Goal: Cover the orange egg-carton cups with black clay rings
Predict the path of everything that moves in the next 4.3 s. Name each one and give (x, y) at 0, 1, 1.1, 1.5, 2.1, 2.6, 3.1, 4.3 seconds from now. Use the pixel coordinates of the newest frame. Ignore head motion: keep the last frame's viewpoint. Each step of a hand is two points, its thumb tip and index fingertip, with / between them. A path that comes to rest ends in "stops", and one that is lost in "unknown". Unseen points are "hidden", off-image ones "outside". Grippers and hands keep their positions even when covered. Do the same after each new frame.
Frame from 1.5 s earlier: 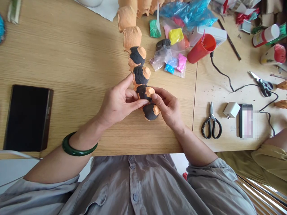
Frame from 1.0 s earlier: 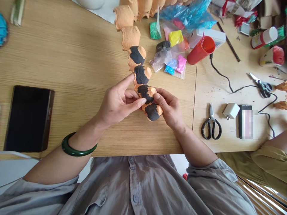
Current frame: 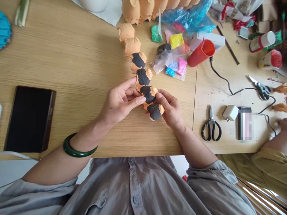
left hand: (149, 98)/(145, 78) (154, 105)/(149, 87) (154, 104)/(150, 85) (152, 102)/(148, 78) (150, 98)/(147, 84) (146, 93)/(152, 83) (149, 96)/(151, 85) (150, 98)/(146, 84)

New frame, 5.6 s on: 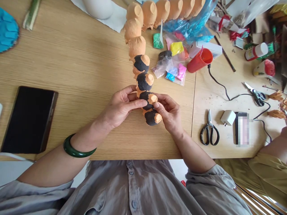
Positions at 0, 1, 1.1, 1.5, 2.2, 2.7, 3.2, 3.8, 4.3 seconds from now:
orange egg-carton strip with black clay rings: (143, 73) (142, 80) (142, 79) (142, 79) (145, 70) (135, 72) (141, 72) (139, 78) (151, 83)
left hand: (152, 102)/(146, 91) (154, 104)/(148, 91) (154, 101)/(149, 92) (154, 105)/(150, 92) (154, 108)/(152, 92) (150, 95)/(147, 93) (153, 106)/(149, 98) (151, 100)/(148, 97) (158, 108)/(153, 103)
right hand: (152, 101)/(151, 96) (153, 97)/(148, 99) (154, 96)/(149, 98) (156, 95)/(151, 97) (159, 98)/(154, 92) (145, 109)/(146, 96) (152, 100)/(150, 106) (155, 96)/(153, 105) (155, 97)/(154, 106)

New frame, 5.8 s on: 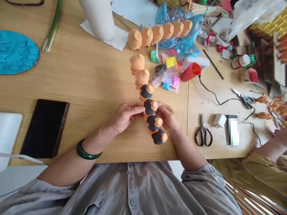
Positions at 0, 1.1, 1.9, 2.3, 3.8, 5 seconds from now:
orange egg-carton strip with black clay rings: (148, 99) (142, 107) stops
clear plastic bag of black clay: (160, 72) (161, 75) (153, 90) (157, 95) (152, 97) (145, 104)
left hand: (148, 108)/(147, 111) (135, 99)/(124, 108) (150, 103)/(153, 99) (156, 98)/(155, 99) (147, 106)/(147, 114) (147, 94)/(145, 96)
right hand: (156, 102)/(153, 108) (164, 84)/(160, 75) (157, 95)/(158, 98) (152, 101)/(153, 100) (158, 102)/(155, 103) (151, 101)/(152, 101)

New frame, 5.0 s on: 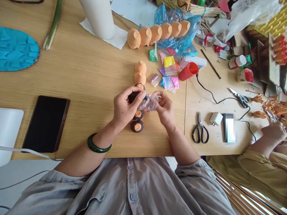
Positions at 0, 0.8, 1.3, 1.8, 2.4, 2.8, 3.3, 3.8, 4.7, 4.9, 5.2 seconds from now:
clear plastic bag of black clay: (143, 100) (139, 98) (140, 97) (147, 95) (149, 95) (152, 96) (151, 97) (146, 93) (141, 101) stops
left hand: (146, 91)/(144, 94) (141, 88)/(141, 92) (142, 90)/(141, 84) (147, 94)/(147, 94) (144, 90)/(148, 94) (146, 93)/(150, 94) (146, 95)/(152, 94) (140, 86)/(140, 75) (137, 83)/(141, 81) (137, 85)/(142, 82) (133, 85)/(140, 81)
right hand: (150, 98)/(151, 98) (148, 100)/(143, 95) (154, 95)/(146, 98) (155, 95)/(152, 100) (155, 97)/(149, 96) (155, 97)/(151, 99) (153, 94)/(145, 95) (150, 101)/(144, 98) (141, 108)/(136, 101) (137, 109)/(134, 103) (136, 112)/(134, 105)

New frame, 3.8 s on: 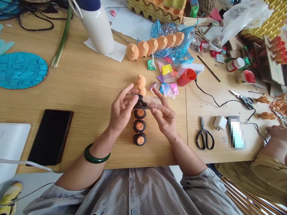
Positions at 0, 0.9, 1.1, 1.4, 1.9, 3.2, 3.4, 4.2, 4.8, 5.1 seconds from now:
clear plastic bag of black clay: (144, 102) (140, 110) (140, 111) (140, 112) (139, 115) (139, 110) (138, 109) (132, 103) stops
left hand: (139, 96)/(138, 85) (135, 93)/(140, 90) (135, 95)/(140, 91) (131, 95)/(139, 90) (134, 98)/(142, 98) (135, 91)/(141, 96) (133, 90)/(138, 95) (126, 89)/(133, 92) stops
right hand: (149, 110)/(143, 107) (140, 117)/(136, 110) (137, 119)/(134, 112) (135, 121)/(133, 114) (133, 124)/(132, 120) (145, 115)/(143, 115) (147, 110)/(144, 111) (153, 103)/(151, 102) (154, 102)/(151, 104) (156, 98)/(154, 108)

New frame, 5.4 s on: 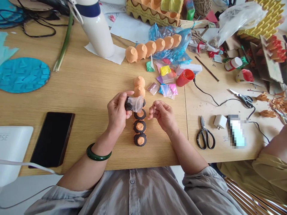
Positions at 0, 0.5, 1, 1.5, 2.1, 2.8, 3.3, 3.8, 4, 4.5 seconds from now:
clear plastic bag of black clay: (134, 104) (138, 107) (140, 107) (139, 109) (141, 112) (145, 102) (152, 86) (156, 74) (156, 74) (155, 71)
left hand: (126, 90)/(133, 94) (130, 92)/(134, 92) (134, 96)/(137, 93) (143, 103)/(144, 98) (144, 104)/(140, 113) (134, 94)/(138, 99) (134, 94)/(138, 93) (135, 95)/(139, 95) (139, 98)/(141, 96) (139, 99)/(143, 102)
right hand: (154, 100)/(153, 108) (153, 101)/(150, 107) (147, 103)/(150, 114) (143, 110)/(147, 117) (143, 113)/(149, 121) (148, 100)/(154, 108) unknown

